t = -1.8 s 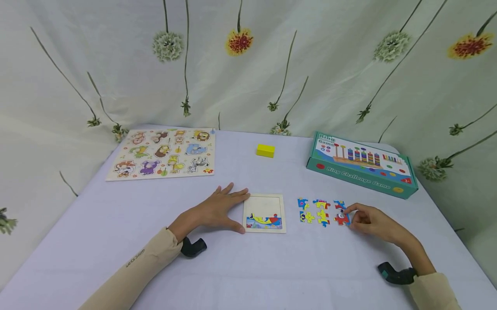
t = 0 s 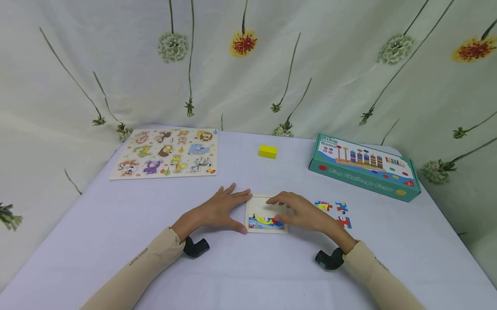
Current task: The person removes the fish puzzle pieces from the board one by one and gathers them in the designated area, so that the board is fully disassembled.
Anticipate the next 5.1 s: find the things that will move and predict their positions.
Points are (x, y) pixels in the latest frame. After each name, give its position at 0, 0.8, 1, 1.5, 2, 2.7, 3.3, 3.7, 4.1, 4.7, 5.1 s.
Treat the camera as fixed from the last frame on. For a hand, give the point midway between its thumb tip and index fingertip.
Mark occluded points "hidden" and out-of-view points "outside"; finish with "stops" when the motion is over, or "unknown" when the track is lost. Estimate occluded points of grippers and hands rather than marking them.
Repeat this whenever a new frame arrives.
blue corner puzzle piece with yellow tip: (255, 222) (255, 222) (255, 222) (255, 222) (254, 221) (254, 220) (254, 220) (254, 219) (255, 216) (268, 216) (284, 216)
right hand: (262, 210) (249, 217) (249, 218) (249, 219) (249, 218) (246, 217) (245, 217) (246, 214) (247, 211) (262, 211) (276, 213)

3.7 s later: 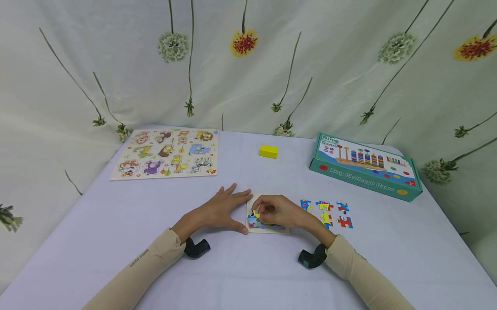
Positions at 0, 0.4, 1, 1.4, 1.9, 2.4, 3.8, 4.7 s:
blue corner puzzle piece with yellow tip: (255, 220) (256, 216) (269, 216) (284, 216) (305, 218) (311, 226) (311, 235) (311, 235)
right hand: (246, 214) (248, 211) (262, 211) (277, 213) (298, 214) (304, 222) (303, 232) (301, 227)

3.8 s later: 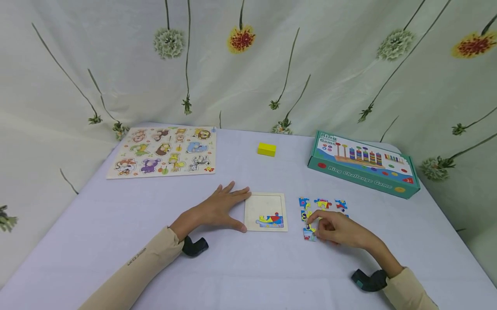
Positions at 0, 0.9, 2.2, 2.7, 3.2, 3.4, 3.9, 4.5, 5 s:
right hand: (301, 229) (300, 225) (263, 214) (260, 218) stops

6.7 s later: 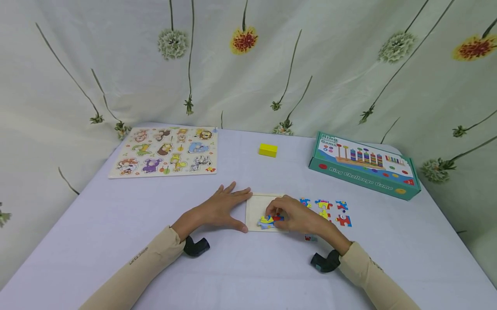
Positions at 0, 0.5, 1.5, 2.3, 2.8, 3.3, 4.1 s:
yellow and blue fish belly puzzle piece: (266, 221) (265, 221) (268, 215) (293, 213) (309, 215) (319, 220) (330, 231)
right hand: (260, 220) (260, 219) (264, 212) (288, 213) (304, 217) (317, 222) (325, 230)

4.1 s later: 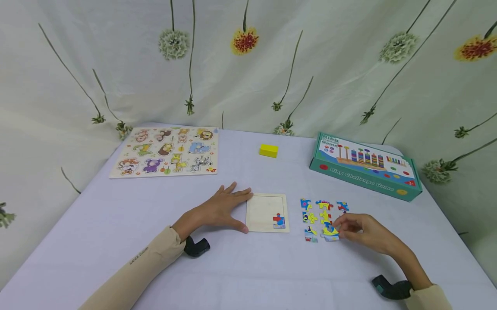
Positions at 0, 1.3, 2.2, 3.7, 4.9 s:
right hand: (326, 231) (326, 232) (304, 220) (269, 217) (268, 216)

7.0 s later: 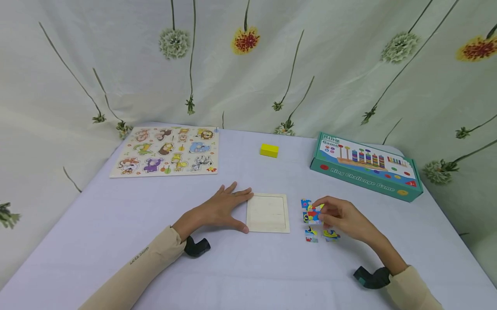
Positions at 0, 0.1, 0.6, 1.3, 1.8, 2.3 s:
red and blue corner puzzle piece: (313, 214) (320, 214) (338, 222) (346, 228) (349, 233) (350, 236)
right hand: (305, 212) (310, 212) (330, 218) (337, 222) (338, 226) (339, 230)

